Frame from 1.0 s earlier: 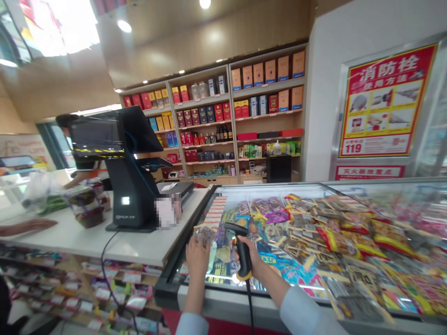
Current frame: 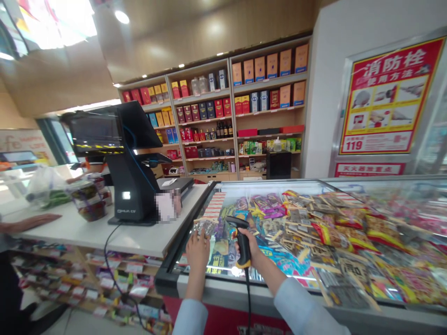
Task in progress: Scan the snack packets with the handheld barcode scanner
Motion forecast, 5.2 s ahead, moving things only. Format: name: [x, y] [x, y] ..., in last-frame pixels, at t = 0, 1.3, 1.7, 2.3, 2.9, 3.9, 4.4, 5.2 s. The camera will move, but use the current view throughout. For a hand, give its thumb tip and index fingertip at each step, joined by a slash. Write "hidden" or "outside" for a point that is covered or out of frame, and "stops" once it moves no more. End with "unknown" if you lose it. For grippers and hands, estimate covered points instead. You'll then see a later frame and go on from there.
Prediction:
black handheld barcode scanner: [242, 239] [379, 231] [377, 235] [374, 242] [380, 248] [326, 237] [239, 238] [238, 240]
tan-edged clear snack packet: hidden [293, 218] [298, 215] [296, 209] [286, 195] [230, 200] [199, 228] [193, 238]
left hand: [206, 238]/[202, 228] [291, 216]/[283, 205] [295, 218]/[290, 212] [290, 212]/[282, 200] [289, 207]/[283, 194] [229, 211]/[221, 200] [190, 234]/[186, 226] [193, 240]/[194, 234]
right hand: [239, 228]/[234, 235] [370, 220]/[360, 219] unknown

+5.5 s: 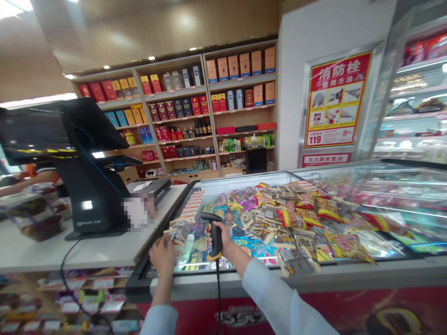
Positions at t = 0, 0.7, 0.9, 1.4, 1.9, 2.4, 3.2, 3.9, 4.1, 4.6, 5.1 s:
black handheld barcode scanner: [214, 234] [288, 205] [310, 203] [318, 212] [319, 215] [321, 218] [321, 220] [283, 222] [252, 228] [218, 236] [217, 244]
tan-edged clear snack packet: hidden hidden hidden [269, 211] [270, 209] [258, 196] [259, 197] [201, 218] [173, 230] [163, 238] [166, 239]
left hand: [168, 241]/[168, 236] [226, 208]/[226, 202] [241, 206]/[242, 202] [274, 214]/[265, 205] [274, 215]/[268, 202] [262, 204]/[256, 191] [263, 204]/[256, 193] [208, 222]/[195, 211] [180, 233]/[166, 225] [165, 244]/[155, 238] [174, 242]/[165, 237]
right hand: [215, 222]/[209, 228] [283, 198]/[281, 200] [305, 197]/[301, 200] [313, 205]/[310, 210] [312, 206]/[309, 212] [318, 210]/[313, 216] [316, 212]/[312, 218] [276, 215]/[273, 219] [246, 220]/[243, 225] [214, 229]/[210, 235] [213, 234]/[209, 241]

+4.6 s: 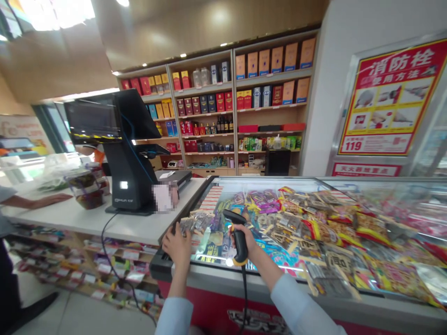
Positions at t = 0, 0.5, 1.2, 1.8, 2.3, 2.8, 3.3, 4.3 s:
black handheld barcode scanner: [238, 234] [237, 242] [249, 240] [372, 229] [364, 238] [371, 242] [372, 242] [371, 246]
tan-edged clear snack packet: [184, 226] [187, 227] [188, 226] [196, 233] stops
tan-edged clear snack packet: hidden hidden hidden [291, 223] [290, 208] [295, 203] stops
left hand: [186, 232]/[177, 225] [194, 232]/[186, 225] [200, 229]/[195, 221] [290, 224]/[277, 212] [290, 216]/[289, 208] [295, 211]/[292, 199] stops
right hand: [235, 227]/[230, 232] [234, 231]/[229, 237] [245, 228]/[242, 234] [364, 220]/[360, 227] [359, 227]/[350, 230] [364, 230]/[353, 233] [364, 232]/[358, 237] [364, 235]/[358, 242]

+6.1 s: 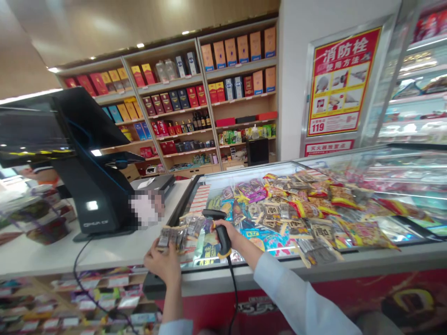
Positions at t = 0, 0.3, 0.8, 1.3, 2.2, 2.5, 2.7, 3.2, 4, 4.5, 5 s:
black handheld barcode scanner: [220, 230] [219, 234] [221, 233] [262, 225] [332, 204] [327, 210] [328, 209] [329, 214] [335, 218] [334, 218] [334, 214]
tan-edged clear snack packet: [170, 238] [168, 244] [165, 246] [164, 249] [164, 255] stops
tan-edged clear snack packet: hidden hidden hidden hidden [281, 210] [280, 213] [278, 211] [268, 195] [274, 195] [272, 196] [264, 195]
left hand: [169, 241]/[158, 239] [168, 242]/[145, 246] [161, 251]/[147, 250] unknown
right hand: [215, 224]/[212, 229] [214, 225]/[212, 231] [217, 225]/[214, 231] [257, 216]/[253, 221] [325, 194]/[315, 197] [321, 199]/[312, 198] [321, 199]/[312, 200] [322, 203]/[313, 201] [330, 210]/[322, 214] [330, 210]/[323, 214] [328, 206]/[322, 211]

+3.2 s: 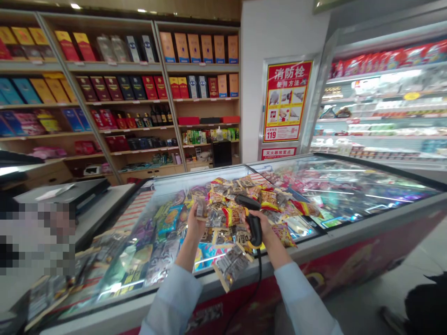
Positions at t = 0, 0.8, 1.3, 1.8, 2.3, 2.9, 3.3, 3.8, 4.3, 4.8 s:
black handheld barcode scanner: [252, 219] [252, 224] [251, 224] [251, 220] [189, 235] [138, 249] [139, 250] [139, 251] [141, 249] [189, 223]
tan-edged clear snack packet: [200, 204] [204, 204] [204, 204] [192, 205] [105, 238] [82, 267] [91, 274] [90, 271] [89, 272] [92, 283]
left hand: [198, 204]/[200, 201] [205, 217]/[202, 196] [206, 219]/[203, 197] [196, 217]/[191, 194] [116, 242]/[109, 222] [92, 263]/[80, 251] [93, 265]/[90, 258] [94, 265]/[90, 258] [86, 268]/[88, 256] [144, 246]/[155, 229]
right hand: [247, 209]/[242, 206] [248, 217]/[244, 221] [249, 217]/[244, 221] [247, 213]/[244, 217] [184, 223]/[180, 231] [134, 240]/[131, 248] [135, 240]/[130, 249] [135, 242]/[131, 249] [137, 240]/[133, 247] [187, 214]/[185, 220]

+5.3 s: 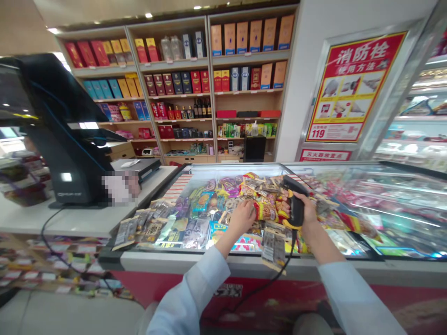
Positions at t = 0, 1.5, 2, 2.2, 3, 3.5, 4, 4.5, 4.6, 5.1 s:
black handheld barcode scanner: [296, 200] [295, 216] [295, 215] [295, 216] [229, 208] [175, 222] [171, 226] [173, 225] [178, 224] [274, 203]
red and yellow snack packet: [263, 209] [245, 187] [248, 185] [248, 186] [165, 197] [143, 214] [147, 214] [146, 216] [145, 215] [147, 219]
left hand: [254, 212]/[256, 202] [251, 197]/[237, 183] [252, 199]/[241, 183] [252, 198]/[241, 183] [172, 205]/[155, 193] [146, 222]/[137, 211] [147, 222]/[141, 214] [147, 222]/[140, 215] [146, 222]/[137, 215] [220, 206]/[215, 192]
right hand: [295, 194]/[290, 197] [291, 206]/[287, 210] [292, 206]/[287, 211] [291, 206]/[286, 211] [225, 200]/[223, 204] [173, 213]/[170, 218] [169, 217]/[165, 222] [172, 215]/[168, 221] [177, 214]/[173, 220] [272, 196]/[266, 199]

